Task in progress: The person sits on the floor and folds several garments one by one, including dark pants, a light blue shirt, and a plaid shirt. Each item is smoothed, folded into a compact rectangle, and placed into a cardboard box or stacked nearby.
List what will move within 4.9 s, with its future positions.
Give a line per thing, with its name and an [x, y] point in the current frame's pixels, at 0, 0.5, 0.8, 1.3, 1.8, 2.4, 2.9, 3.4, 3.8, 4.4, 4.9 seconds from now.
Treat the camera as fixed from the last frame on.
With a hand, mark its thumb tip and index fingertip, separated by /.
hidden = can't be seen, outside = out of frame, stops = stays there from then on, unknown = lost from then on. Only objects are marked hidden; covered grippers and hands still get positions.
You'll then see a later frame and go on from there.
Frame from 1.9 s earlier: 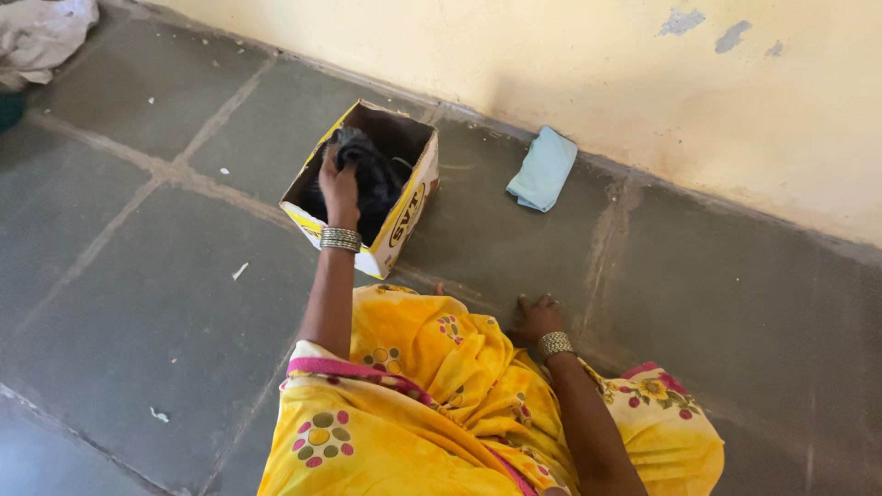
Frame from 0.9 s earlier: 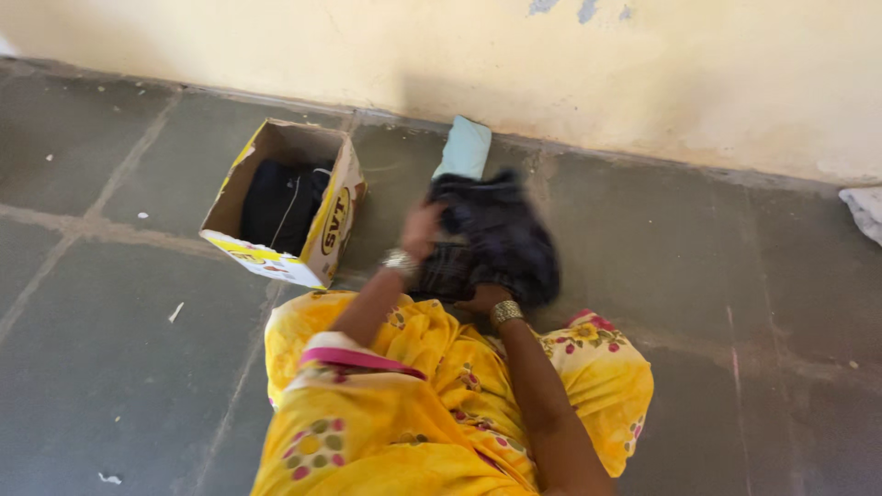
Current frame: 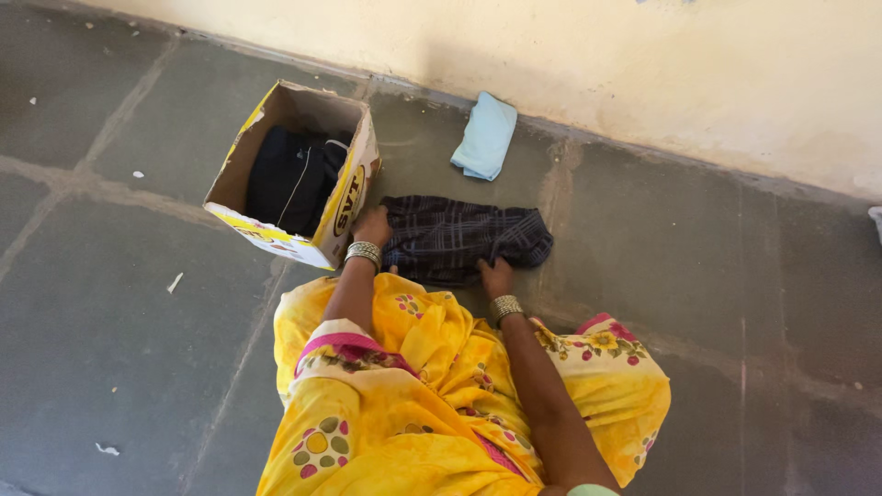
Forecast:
dark plaid pants: [462, 237] [483, 237] [544, 233] [544, 234] [548, 254] [552, 258] [570, 255] [561, 261] [559, 250] [562, 248] [557, 243]
left hand: [386, 221]/[385, 212] [395, 240]/[402, 230] [401, 253]/[404, 230] [429, 256]/[434, 239] [414, 263]/[415, 239] [435, 233]/[431, 217] [464, 215]/[458, 220] [438, 214]/[452, 210] [423, 208]/[435, 199] [456, 233]/[456, 208] [419, 215]/[414, 195]
right hand: [474, 253]/[487, 252] [566, 226]/[563, 231] [667, 208]/[675, 203] [542, 255]/[543, 228] [560, 274]/[565, 273] [551, 273]/[551, 257] [515, 257]/[518, 227] [448, 288]/[463, 251] [437, 304]/[432, 277] [434, 298]/[454, 289] [492, 283]/[482, 269]

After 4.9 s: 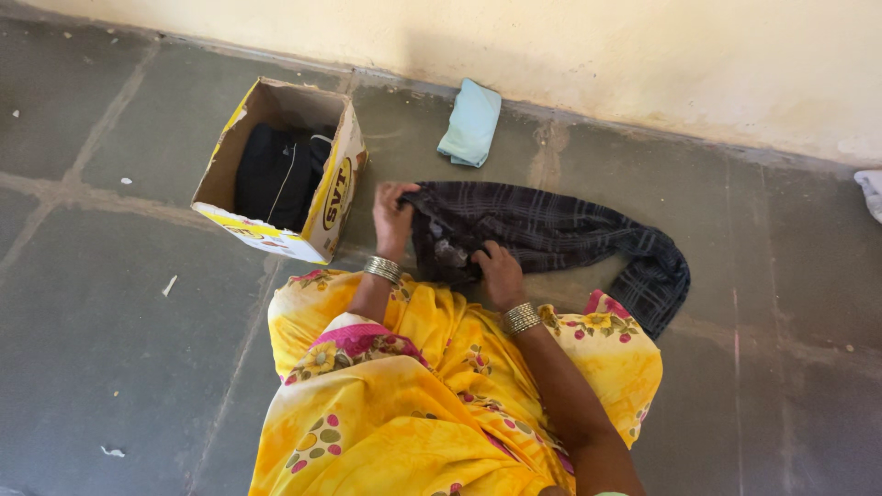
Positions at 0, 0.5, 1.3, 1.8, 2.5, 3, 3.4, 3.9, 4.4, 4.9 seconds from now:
dark plaid pants: [549, 229] [522, 225] [517, 224] [534, 264] [533, 271] [558, 276] [597, 276] [538, 288] [558, 296] [525, 296]
left hand: [411, 206]/[405, 186] [377, 193]/[382, 189] [373, 192]/[381, 183] [465, 258]/[482, 234] [461, 287]/[486, 239] [492, 334]/[523, 326] [502, 317]/[522, 309] [496, 314]/[472, 259] [490, 333]/[490, 327] [454, 269]/[467, 230]
right hand: [487, 271]/[476, 258] [487, 280]/[479, 265] [480, 271]/[484, 265] [539, 247]/[546, 228] [579, 223]/[587, 197] [557, 234]/[545, 208] [485, 278]/[468, 262] [519, 229]/[519, 206] [548, 223]/[546, 198] [540, 245]/[531, 217]

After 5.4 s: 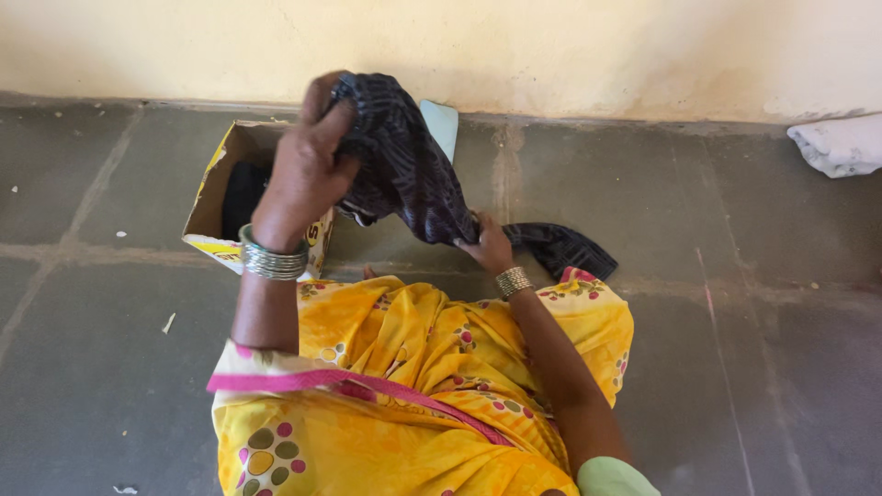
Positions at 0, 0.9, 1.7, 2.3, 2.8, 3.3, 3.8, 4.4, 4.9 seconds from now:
dark plaid pants: [430, 193] [523, 198] [480, 198] [435, 227] [452, 237] [475, 234] stops
left hand: [347, 155]/[361, 108] [355, 211]/[350, 174] [350, 210]/[328, 185] [341, 190]/[311, 158] [400, 256]/[410, 230] stops
right hand: [459, 243]/[475, 211] [636, 155]/[650, 137] [490, 236]/[492, 218] [510, 238]/[511, 232] [572, 308]/[574, 306] [636, 202]/[662, 192] [545, 220]/[544, 214] [605, 187]/[620, 183] [580, 183]/[584, 181]

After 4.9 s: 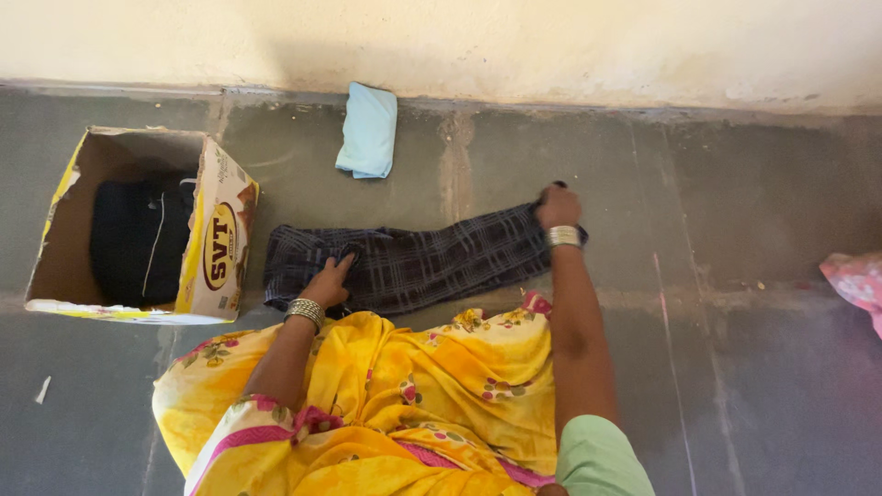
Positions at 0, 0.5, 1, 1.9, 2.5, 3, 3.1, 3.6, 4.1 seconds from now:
dark plaid pants: [427, 265] [428, 264] [439, 267] [438, 270] [435, 266] [460, 253] [479, 246] [517, 253] [425, 259]
left hand: [342, 294]/[351, 253] [342, 291]/[351, 251] [342, 293]/[351, 253] [340, 296]/[350, 255] [337, 289]/[348, 251] [307, 253]/[277, 204] [281, 256]/[245, 205] [290, 270]/[277, 238] [296, 254]/[290, 235]
right hand: [543, 201]/[547, 198] [503, 215]/[503, 201] [598, 234]/[597, 228] [580, 235]/[594, 232] [569, 237]/[588, 209] [645, 216]/[643, 178] [704, 208]/[701, 162] [747, 195]/[750, 152] [508, 217]/[504, 180]

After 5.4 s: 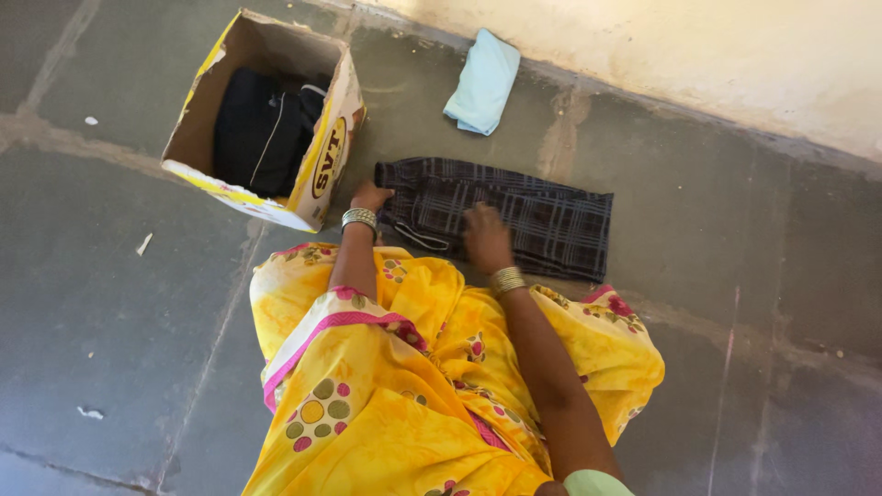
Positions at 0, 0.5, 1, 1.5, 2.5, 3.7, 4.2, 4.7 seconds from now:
dark plaid pants: [496, 216] [514, 220] [561, 226] [555, 228] [530, 216] [556, 155] [532, 87] [529, 109]
left hand: [400, 192]/[381, 187] [432, 183]/[409, 161] [488, 203]/[478, 192] [480, 212]/[462, 199] [515, 234]/[519, 203] [462, 258]/[468, 236] [462, 290]/[469, 277] [470, 241]/[456, 248]
right hand: [468, 236]/[473, 211] [498, 216]/[501, 201] [559, 210]/[563, 198] [514, 223]/[526, 191] [528, 220]/[540, 206] [510, 182]/[516, 155] [504, 145]/[503, 108] [438, 266]/[433, 249]

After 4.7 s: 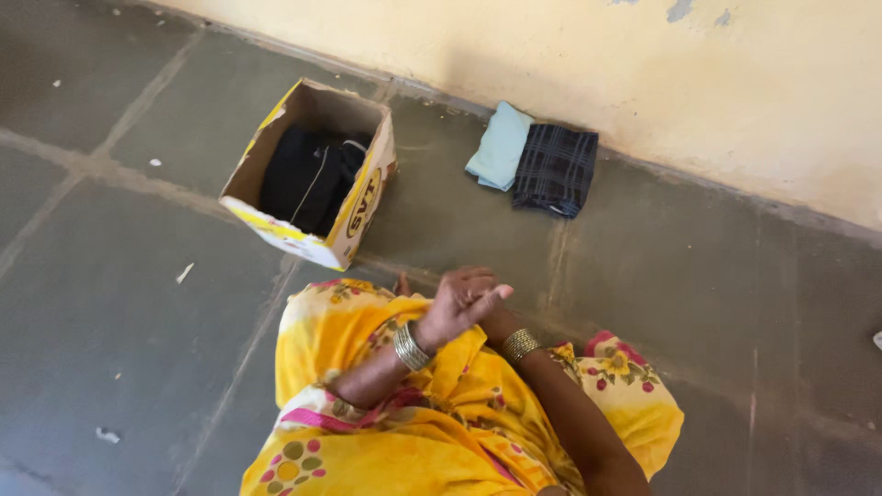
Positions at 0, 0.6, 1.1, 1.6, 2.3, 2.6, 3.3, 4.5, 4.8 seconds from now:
black pants with white piping: [303, 179] [303, 179] [303, 179] [303, 179] [303, 179] [303, 179] [321, 186] [497, 253] [497, 249]
left hand: [505, 295]/[490, 300] outside outside outside [440, 462]/[444, 459] [360, 182]/[357, 174] [313, 181]/[299, 183] [461, 271]/[460, 250] [460, 274]/[468, 254]
right hand: [464, 318]/[460, 302] [471, 331]/[468, 311] [467, 331]/[465, 309] [467, 329]/[468, 307] [465, 324]/[465, 298] [464, 328]/[464, 302] [462, 332]/[463, 303] [476, 315]/[477, 312] [528, 282]/[533, 263]

